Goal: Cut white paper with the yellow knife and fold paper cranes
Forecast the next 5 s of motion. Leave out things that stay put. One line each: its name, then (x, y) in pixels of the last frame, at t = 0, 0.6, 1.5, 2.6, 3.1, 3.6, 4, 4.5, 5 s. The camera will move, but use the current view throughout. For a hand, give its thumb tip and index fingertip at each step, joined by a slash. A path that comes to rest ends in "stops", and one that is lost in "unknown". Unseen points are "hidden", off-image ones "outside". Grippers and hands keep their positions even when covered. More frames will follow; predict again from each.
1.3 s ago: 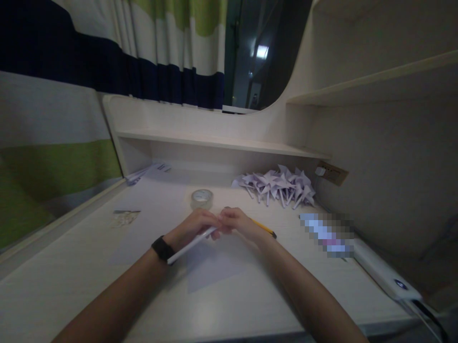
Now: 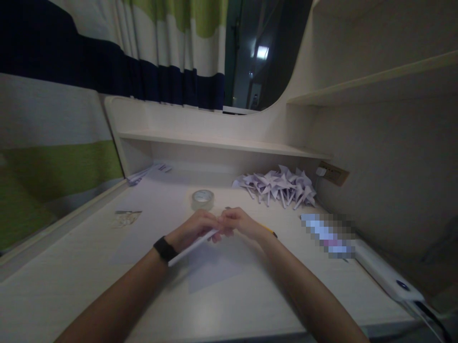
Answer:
left hand: (224, 227)/(228, 233) (222, 230)/(226, 234) (220, 224)/(218, 231) stops
right hand: (219, 221)/(223, 229) (218, 220)/(223, 230) (218, 216)/(220, 222) (218, 217)/(215, 219) (218, 217)/(217, 218) (217, 217)/(217, 219) (218, 217)/(219, 220) (219, 221)/(220, 225) (220, 219)/(222, 223)

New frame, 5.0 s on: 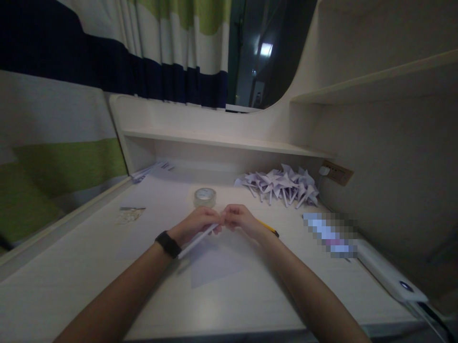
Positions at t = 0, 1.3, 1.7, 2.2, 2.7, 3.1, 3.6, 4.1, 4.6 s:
rolled white paper tube: (200, 238) (223, 219) (206, 228) (207, 227) (206, 227) (206, 229) (206, 229) (209, 232) (214, 234)
left hand: (224, 221)/(222, 231) (223, 222)/(218, 227) (223, 228)/(223, 232) (220, 229)/(222, 235) (214, 228)/(216, 233) (223, 231)/(223, 236) (219, 233)/(220, 238) (225, 232)/(225, 238) (226, 234)/(231, 235)
right hand: (222, 216)/(224, 221) (228, 222)/(224, 214) (232, 233)/(230, 233) (234, 235)/(232, 235) (234, 234)/(236, 236) (234, 237)/(232, 237) (244, 235)/(244, 243) (236, 235)/(233, 237) (241, 233)/(236, 234)

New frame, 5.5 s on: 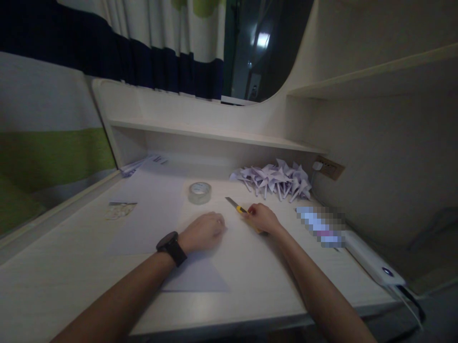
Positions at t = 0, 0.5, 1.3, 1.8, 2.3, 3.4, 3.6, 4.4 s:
yellow utility knife: (244, 212) (246, 211) (233, 201) (230, 201) (232, 200) (235, 202) (237, 202) (248, 200)
left hand: (224, 232)/(226, 237) (219, 232)/(232, 236) (227, 235)/(234, 240) (229, 234)/(237, 238) (229, 234)/(236, 238) (232, 238)/(236, 239) (231, 238)/(235, 240) unknown
right hand: (243, 214)/(250, 214) (245, 215)/(249, 215) (232, 201)/(234, 201) (231, 203)/(234, 201) (234, 202)/(237, 200) (235, 203)/(237, 202) (236, 204)/(239, 201) (240, 196)/(239, 197)

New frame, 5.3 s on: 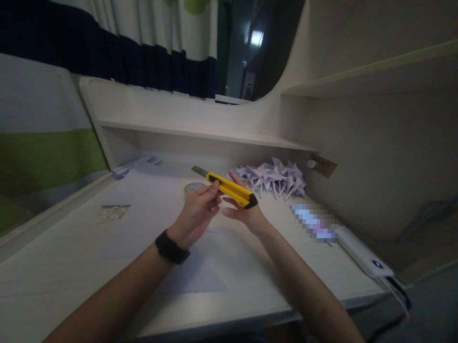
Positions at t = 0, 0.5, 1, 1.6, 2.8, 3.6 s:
yellow utility knife: (227, 187) (270, 189) (270, 207) (265, 210) stops
left hand: (221, 184)/(224, 187) (242, 222)/(242, 231) (228, 238)/(233, 241) stops
right hand: (226, 208)/(229, 174) (267, 185)/(264, 182) (260, 208)/(260, 206) (254, 214)/(254, 211) stops

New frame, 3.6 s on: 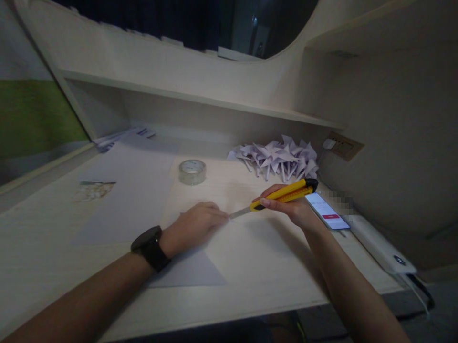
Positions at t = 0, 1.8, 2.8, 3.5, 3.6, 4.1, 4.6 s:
rolled white paper tube: (205, 215) hidden (257, 240) (224, 205) (224, 205) (225, 205) (243, 250)

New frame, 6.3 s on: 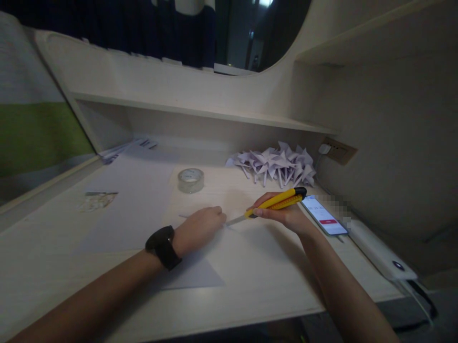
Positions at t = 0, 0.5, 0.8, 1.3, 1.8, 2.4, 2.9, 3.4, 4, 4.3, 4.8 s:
yellow utility knife: (270, 203) (271, 204) (271, 204) (270, 204) (271, 204) (271, 205) (272, 203) (270, 202) (284, 186) (279, 188) (274, 213)
rolled white paper tube: (204, 222) (204, 221) (202, 223) (227, 250) (254, 235) (254, 235) (239, 221) (207, 230) (206, 210) (199, 220) (196, 221)
left hand: (219, 224)/(220, 228) (219, 223)/(216, 228) (219, 226)/(218, 229) (243, 296)/(236, 260) (260, 293)/(256, 282) (228, 215)/(243, 225) (230, 214)/(244, 225) (208, 232)/(206, 233) (206, 219)/(216, 210) (210, 211)/(215, 200) (209, 209)/(213, 192)
right hand: (256, 214)/(255, 209) (257, 213)/(256, 208) (256, 213)/(255, 208) (256, 212)/(256, 208) (256, 212)/(255, 208) (256, 213)/(255, 209) (256, 211)/(256, 208) (257, 210)/(255, 207) (278, 182)/(277, 181) (276, 183)/(275, 183) (256, 211)/(261, 199)

